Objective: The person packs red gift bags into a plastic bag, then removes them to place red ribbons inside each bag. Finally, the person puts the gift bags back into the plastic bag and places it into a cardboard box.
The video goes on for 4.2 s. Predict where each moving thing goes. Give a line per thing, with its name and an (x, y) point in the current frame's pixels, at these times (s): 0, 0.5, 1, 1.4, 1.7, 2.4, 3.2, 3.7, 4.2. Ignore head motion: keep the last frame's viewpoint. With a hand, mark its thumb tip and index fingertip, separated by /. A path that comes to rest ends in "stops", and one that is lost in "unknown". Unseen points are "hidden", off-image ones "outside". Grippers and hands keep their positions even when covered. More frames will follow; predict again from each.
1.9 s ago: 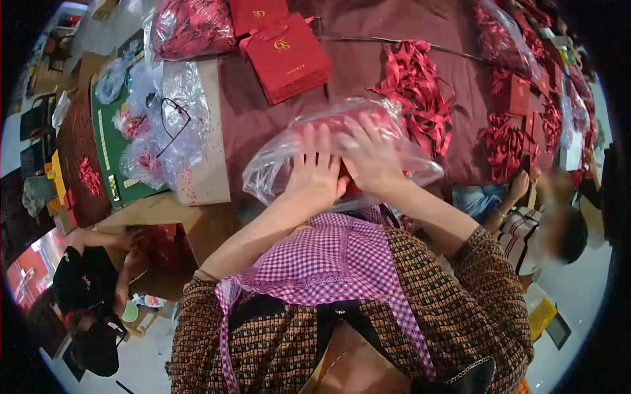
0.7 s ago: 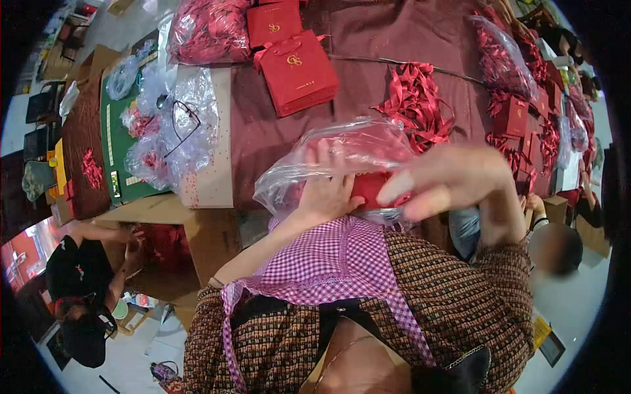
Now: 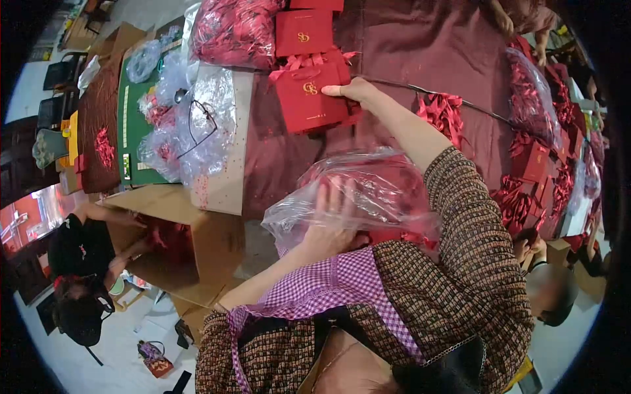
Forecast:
clear plastic bag containing red gift bags: (353, 200) (353, 199) (359, 203) (359, 202) (360, 202) (360, 203) (371, 207) (368, 209) (332, 170)
stack of red gift bags with ribbon handles: (313, 94) (310, 94) (350, 77) (364, 100) (370, 95) (409, 88) (461, 135) (520, 214) (370, 277)
left hand: (360, 236)/(359, 207) (356, 219)/(363, 197) (361, 236)/(361, 201) (362, 242)/(364, 202) (364, 240)/(363, 202) (364, 231)/(362, 196) (369, 240)/(369, 205) (373, 237)/(374, 199) (350, 236)/(352, 217)
right hand: (322, 90)/(328, 87) (321, 91)/(322, 87) (374, 90)/(382, 62) (379, 122)/(383, 83) (385, 103)/(392, 81) (416, 115)/(419, 105) (483, 144)/(474, 127) (564, 216)/(558, 200) (389, 250)/(374, 235)

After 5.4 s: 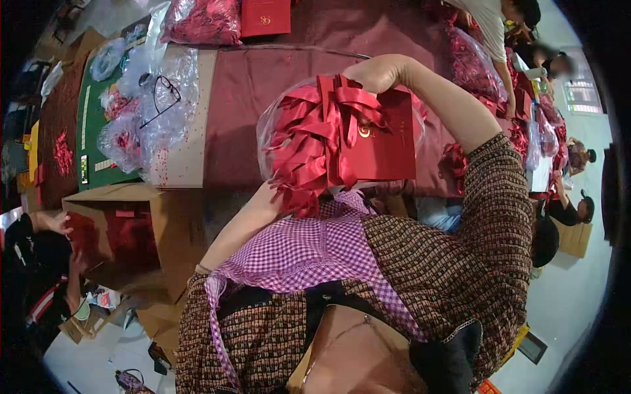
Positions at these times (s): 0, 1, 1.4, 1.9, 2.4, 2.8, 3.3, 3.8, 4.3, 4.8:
clear plastic bag containing red gift bags: (330, 128) (340, 137) (340, 137) (340, 137) (340, 137) (340, 137) (340, 137) (355, 109) (385, 132) (364, 123)
left hand: (338, 163)/(338, 147) (285, 205)/(291, 191) (344, 137)/(343, 95) (259, 97)/(255, 85) (352, 181)/(366, 141) (350, 184)/(363, 143) (349, 177)/(359, 138) (353, 175)/(361, 137) (357, 167)/(364, 131) (365, 164)/(371, 125)
right hand: (359, 112)/(341, 110) (353, 106)/(330, 109) (341, 114)/(327, 110) (356, 133)/(330, 122) (344, 124)/(331, 106) (333, 98)/(333, 93) (344, 81)/(340, 56) (359, 48)/(356, 46) (460, 111)/(463, 90) (357, 194)/(368, 176)

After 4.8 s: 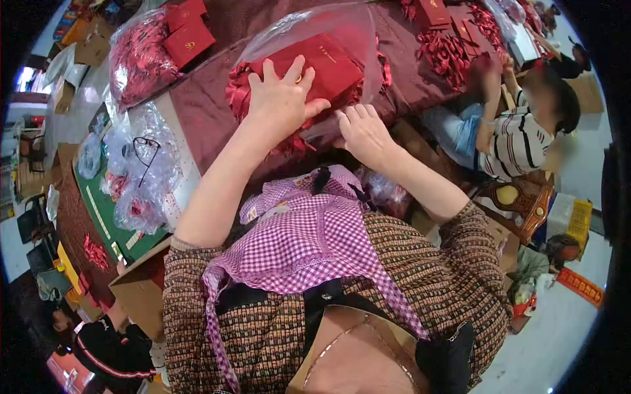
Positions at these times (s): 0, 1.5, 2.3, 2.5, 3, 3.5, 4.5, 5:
clear plastic bag containing red gift bags: (315, 74) (312, 80) (313, 82) (330, 84) (304, 70) (296, 83) (292, 90) (291, 94)
stack of red gift bags with ribbon handles: (301, 77) (299, 81) (289, 86) (296, 86) (290, 83) (276, 97) (277, 98) (283, 104)
left hand: (323, 105)/(307, 68) (327, 101)/(312, 67) (324, 99)/(309, 69) (325, 97)/(308, 64) (319, 96)/(311, 67) (276, 83)/(279, 80) (244, 80)/(242, 82) (237, 89)/(238, 99)
right hand: (339, 137)/(339, 115) (335, 136)/(351, 102) (352, 104)/(368, 90) (387, 136)/(394, 85) (331, 79)/(325, 82) (287, 65)/(302, 70) stops

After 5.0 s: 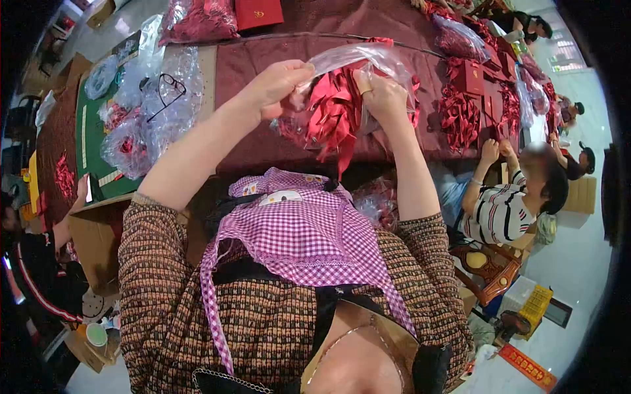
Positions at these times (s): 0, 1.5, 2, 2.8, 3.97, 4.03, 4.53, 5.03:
clear plastic bag containing red gift bags: (347, 98) (358, 83) (360, 87) (364, 88) (347, 74) (348, 71) (352, 66) (355, 62)
stack of red gift bags with ribbon handles: (343, 102) (355, 91) (355, 85) (361, 86) (346, 69) (346, 67) (355, 68) (358, 65)
left hand: (315, 69)/(310, 78) (319, 151)/(319, 147) (354, 40)/(355, 39) (374, 53)/(385, 49) (314, 15)/(321, 17) (311, 14)/(318, 16) (283, 25)/(285, 29) (313, 45)/(309, 51)
right hand: (359, 73)/(366, 85) (363, 86)/(354, 71) (355, 82)/(356, 73) (357, 93)/(360, 79) (376, 4)/(358, 15) (366, 1)/(349, 10) (345, 26)/(336, 31) (361, 56)/(351, 55)

